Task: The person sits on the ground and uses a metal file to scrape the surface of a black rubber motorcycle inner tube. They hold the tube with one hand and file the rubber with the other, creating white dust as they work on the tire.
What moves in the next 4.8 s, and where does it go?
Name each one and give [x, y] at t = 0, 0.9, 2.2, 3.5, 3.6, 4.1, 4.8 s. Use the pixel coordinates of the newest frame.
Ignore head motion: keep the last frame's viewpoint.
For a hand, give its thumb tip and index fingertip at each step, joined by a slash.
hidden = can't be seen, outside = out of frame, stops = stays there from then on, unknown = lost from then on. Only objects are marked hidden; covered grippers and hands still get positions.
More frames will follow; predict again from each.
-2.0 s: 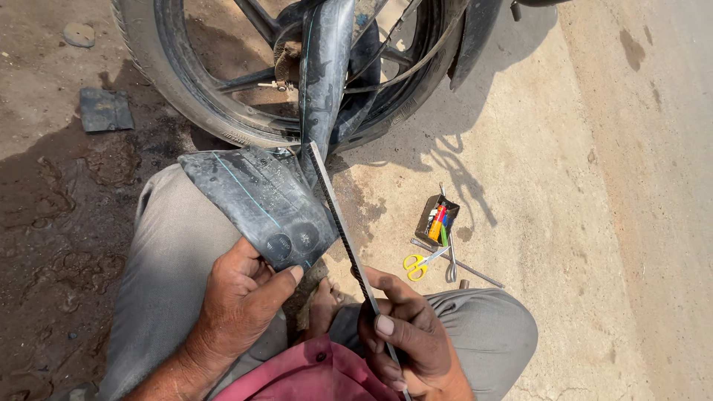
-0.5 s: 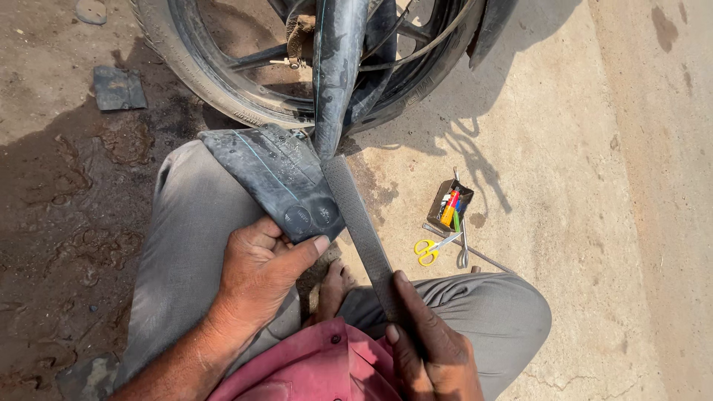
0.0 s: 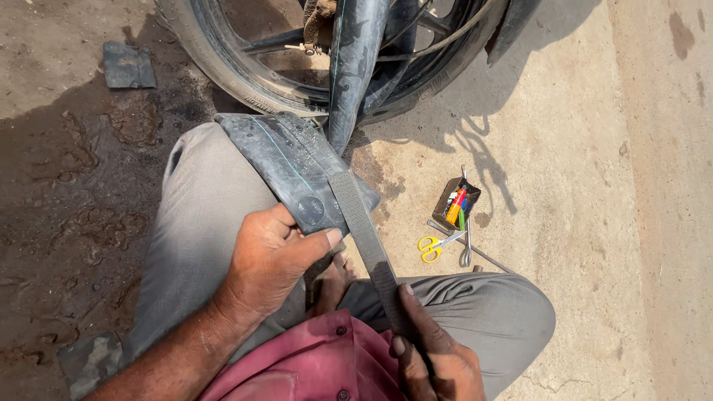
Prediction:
flat metal file: [379, 267] [368, 263] [371, 251] [367, 245] [362, 216] [371, 223] [358, 228]
right hand: [397, 323]/[400, 270] [387, 318]/[392, 271] [396, 321]/[401, 267] [397, 312]/[400, 262] [391, 301]/[398, 249] [394, 298]/[400, 249] [391, 307]/[397, 253]

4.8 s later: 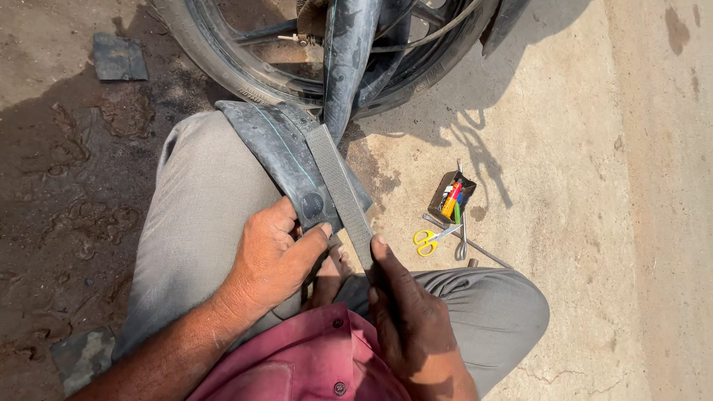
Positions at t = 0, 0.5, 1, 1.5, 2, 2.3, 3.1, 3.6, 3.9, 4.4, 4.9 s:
flat metal file: [353, 221] [346, 199] [358, 203] [373, 223] [385, 240] [357, 196] [352, 205] [353, 199] [364, 238] [354, 212] [348, 200]
right hand: [387, 299]/[392, 245] [374, 286]/[382, 232] [388, 285]/[392, 232] [396, 296]/[402, 246] [399, 307]/[403, 257] [386, 278]/[394, 227] [380, 283]/[386, 232] [376, 287]/[387, 234] [382, 302]/[392, 249] [375, 294]/[386, 243] [367, 292]/[379, 240]

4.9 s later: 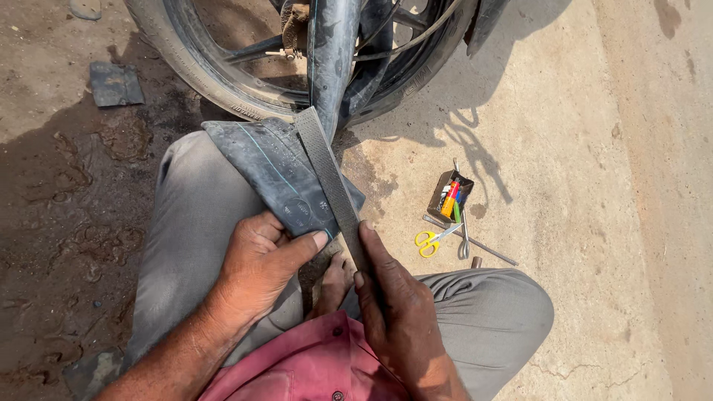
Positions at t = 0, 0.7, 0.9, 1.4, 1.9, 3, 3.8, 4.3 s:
flat metal file: [343, 206] [366, 271] [338, 204] [346, 207] [370, 235] [350, 231] [422, 201] [370, 219]
black rubber inner tube: [282, 173] [286, 172] [284, 172] [284, 172] [286, 172] [285, 171] [275, 165] [338, 188]
left hand: [321, 239]/[327, 222] [320, 245]/[328, 229] [321, 241]/[331, 226] [320, 239]/[330, 225] [323, 240]/[333, 222] [318, 241]/[330, 225] [287, 212]/[300, 182] [348, 223]/[355, 226]
right hand: [369, 296]/[377, 244] [393, 326]/[386, 274] [372, 294]/[375, 239] [379, 294]/[383, 243] [394, 305]/[397, 253] [378, 301]/[382, 250] [389, 261]/[385, 214] [363, 231]/[332, 224]

